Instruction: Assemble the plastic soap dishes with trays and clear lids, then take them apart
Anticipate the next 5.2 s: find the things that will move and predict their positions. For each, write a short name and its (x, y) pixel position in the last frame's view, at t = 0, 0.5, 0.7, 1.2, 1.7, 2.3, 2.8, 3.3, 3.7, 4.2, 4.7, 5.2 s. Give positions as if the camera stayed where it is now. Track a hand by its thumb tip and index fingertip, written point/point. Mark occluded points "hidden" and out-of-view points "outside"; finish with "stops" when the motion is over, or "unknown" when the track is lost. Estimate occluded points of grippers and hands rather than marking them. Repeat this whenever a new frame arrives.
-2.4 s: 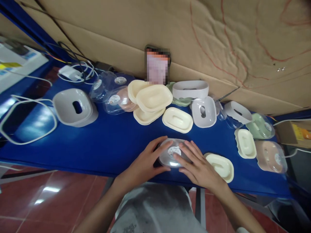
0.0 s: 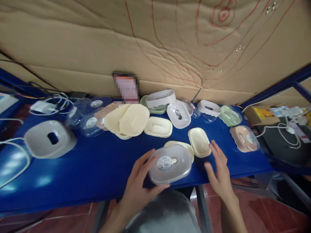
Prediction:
grey soap dish: (170, 165) (220, 133) (224, 133) stops
clear lid with sticker: (169, 163) (221, 130) (224, 130) stops
cream tray: (184, 149) (184, 149) (184, 149) (174, 152) (132, 164) (141, 176) (149, 185) (162, 181) hidden hidden hidden hidden
grey soap dish: (178, 114) (178, 114) (178, 114) (178, 113) (170, 153) (157, 162) (157, 162) (159, 161) (164, 158) (164, 156) stops
clear lid with sticker: (193, 110) (193, 110) (193, 110) (193, 110) (193, 110) (193, 110) (193, 110) (185, 117) (163, 153) stops
cream tray: (135, 120) (151, 137) (126, 149) stops
left hand: (165, 180)/(157, 156) (168, 173)/(172, 158) (160, 172)/(163, 162) (167, 172)/(170, 166) (145, 175)/(149, 169) (149, 177)/(153, 168) (148, 176)/(153, 168) (150, 173)/(155, 166) (154, 168)/(158, 154) (155, 167)/(158, 153) (154, 165)/(157, 151) (154, 164)/(156, 152)
right hand: (203, 163)/(207, 146) (218, 144)/(230, 134) (223, 140)/(234, 133) (178, 133)/(177, 123) (187, 166)/(178, 164) (170, 174)/(160, 172) (177, 156)/(172, 147) (192, 123)/(193, 116) (176, 170)/(169, 161) (175, 169)/(167, 163) (174, 167)/(167, 158) (174, 165)/(172, 153)

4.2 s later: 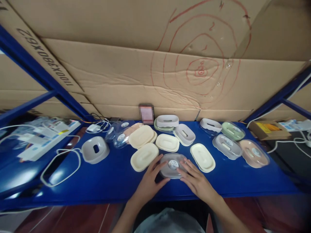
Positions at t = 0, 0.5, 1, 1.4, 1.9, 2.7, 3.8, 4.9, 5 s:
grey soap dish: (173, 166) (172, 164) (173, 165) (173, 166) (175, 156) (210, 125) (206, 126) stops
clear lid with sticker: (173, 164) (172, 164) (172, 164) (173, 165) (173, 155) (210, 123) (207, 125) stops
cream tray: (203, 157) (203, 157) (203, 157) (203, 157) (203, 157) (203, 158) (181, 170) stops
grey soap dish: (211, 125) (211, 125) (211, 125) (211, 125) (204, 127) (204, 135) (201, 136) (184, 172) (182, 173)
clear lid with sticker: (195, 132) (195, 132) (195, 132) (195, 132) (195, 132) (195, 132) (195, 132) (195, 132) (197, 138)
left hand: (165, 178)/(167, 163) (164, 174)/(167, 160) (164, 173)/(166, 162) (165, 175)/(167, 162) (167, 165)/(165, 151) (209, 126)/(207, 121) (174, 178)/(179, 178) (175, 181)/(179, 177) (176, 182)/(179, 178)
right hand: (183, 179)/(175, 170) (182, 177)/(175, 166) (182, 176)/(179, 162) (187, 172)/(182, 160) (201, 134)/(200, 127) (211, 159)/(207, 152) (206, 143)/(204, 138) (194, 181)/(189, 173) (200, 163)/(200, 151)

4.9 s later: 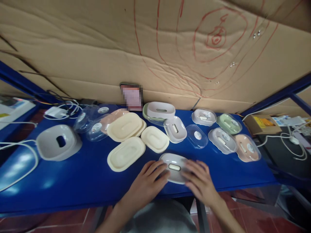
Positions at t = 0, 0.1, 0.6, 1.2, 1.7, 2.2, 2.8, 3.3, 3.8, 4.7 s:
grey soap dish: (175, 168) (174, 170) (175, 170) (176, 170) (177, 169) (199, 138) stops
clear lid with sticker: (197, 136) (197, 135) (188, 160) (177, 167) (178, 167) (199, 136) stops
cream tray: (155, 139) (155, 139) (155, 139) (155, 139) (155, 139) (151, 144) (171, 161) (170, 179) (161, 178) (158, 173)
grey soap dish: (175, 129) (175, 129) (175, 129) (175, 129) (175, 129) (175, 129) (183, 143) (181, 149) (177, 158) (166, 173)
left hand: (165, 179)/(170, 174) (167, 180)/(169, 176) (166, 183)/(172, 167) (169, 184)/(172, 170) (169, 180)/(175, 171) (157, 165)/(158, 160) (169, 174)/(174, 167) (167, 199)/(171, 192) (155, 190)/(162, 184) (160, 191)/(164, 181)
right hand: (186, 178)/(181, 170) (194, 158)/(195, 145) (198, 175)/(197, 163) (185, 182)/(183, 168) (186, 180)/(182, 169) (190, 150)/(191, 137) (189, 160)/(187, 153) (184, 176)/(179, 167) (189, 175)/(184, 168) (174, 147)/(169, 136)

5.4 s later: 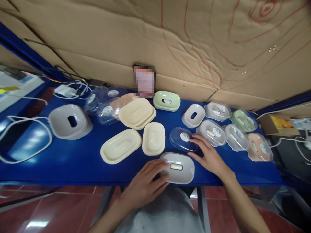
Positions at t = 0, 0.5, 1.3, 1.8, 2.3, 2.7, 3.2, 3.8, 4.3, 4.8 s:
grey soap dish: (177, 168) (179, 167) (228, 122) stops
clear lid with sticker: (184, 138) (180, 165) (231, 120) stops
cream tray: (154, 138) (154, 138) (154, 138) (154, 138) (167, 160) (164, 152) (162, 153) (163, 152) (163, 151) hidden
grey soap dish: (193, 115) (193, 115) (195, 116) (182, 143) (186, 147) (165, 153) (161, 154) (162, 152) (163, 152) (164, 157)
clear lid with sticker: (109, 112) (109, 112) (109, 112) (109, 112) (109, 112) (109, 112) (109, 112) (111, 114) (118, 114) (163, 152)
left hand: (165, 180)/(170, 178) (167, 177)/(175, 171) (190, 130)/(197, 122) (186, 160)/(194, 155) (165, 172)/(165, 167) (159, 168)/(162, 156) (118, 142)/(117, 130) (118, 123)/(114, 110) (118, 131)/(106, 117) (165, 176)/(164, 161)
right hand: (191, 152)/(190, 140) (190, 180)/(183, 171) (226, 131)/(238, 121) (190, 165)/(189, 152) (193, 161)/(189, 153) (173, 165)/(165, 159) (167, 141)/(161, 131) (177, 152)/(171, 145) (179, 154)/(183, 137) (174, 166)/(168, 152)

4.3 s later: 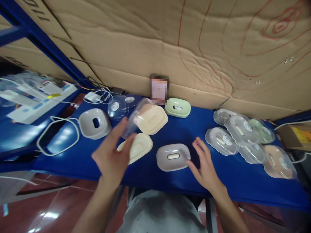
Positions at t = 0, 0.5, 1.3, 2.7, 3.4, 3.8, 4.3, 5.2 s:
grey soap dish: (173, 157) (173, 162) (173, 163) (201, 119) stops
clear lid with sticker: (136, 118) (173, 156) (173, 161) (201, 117) stops
cream tray: (138, 147) (138, 147) (138, 147) (154, 150) (176, 161) (168, 160) (167, 152) hidden
green soap dish: (178, 107) (178, 107) (178, 107) (187, 138) (177, 161) (169, 160) (167, 153) (169, 150)
clear lid with sticker: hidden hidden hidden (176, 109) (176, 109) (176, 110) (186, 133) (170, 147)
left hand: (135, 134)/(127, 121) (174, 182)/(174, 166) (164, 177)/(174, 170) (149, 162)/(152, 158) (167, 173)/(171, 170) (162, 171)/(166, 168) (157, 162)/(159, 153) (162, 160)/(159, 145)
right hand: (189, 160)/(194, 144) (183, 172)/(178, 158) (189, 169)/(176, 166) (193, 152)/(190, 145) (184, 179)/(177, 174) (176, 125)/(177, 113) (192, 146)/(191, 139) (180, 160)/(170, 153)

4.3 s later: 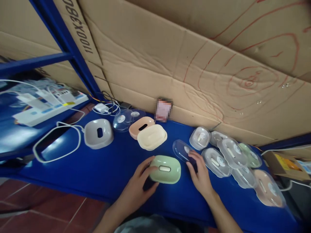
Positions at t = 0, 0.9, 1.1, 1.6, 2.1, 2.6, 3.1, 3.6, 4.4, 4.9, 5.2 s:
green soap dish: (165, 170) (166, 166) (165, 167) (167, 168) (174, 162) (204, 131) (207, 134) stops
clear lid with sticker: (184, 151) (168, 164) (167, 164) (168, 165) (176, 159) (205, 130) (209, 131) stops
cream tray: (152, 137) (152, 137) (152, 137) (152, 137) (152, 137) (153, 137) (167, 152) (176, 161) (176, 158) (173, 157) (172, 158)
pink soap dish: (140, 127) (140, 127) (140, 127) (140, 127) (140, 127) (140, 127) (140, 127) (145, 130) (177, 157) (173, 156) (172, 156)
left hand: (153, 179)/(157, 169) (158, 178)/(158, 161) (158, 178)/(158, 161) (159, 178)/(160, 162) (159, 180)/(162, 160) (147, 155)/(148, 143) (156, 164)/(157, 159) (149, 140)/(151, 132) (171, 167)/(174, 168) (153, 145)/(153, 143) (132, 125)/(128, 114)
right hand: (188, 164)/(188, 157) (177, 178)/(168, 170) (175, 179)/(168, 171) (178, 179)/(171, 170) (181, 171)/(176, 160) (203, 139)/(210, 129) (169, 165)/(162, 158) (174, 177)/(170, 163) (183, 168)/(176, 157) (180, 168)/(179, 152) (179, 168)/(176, 153)

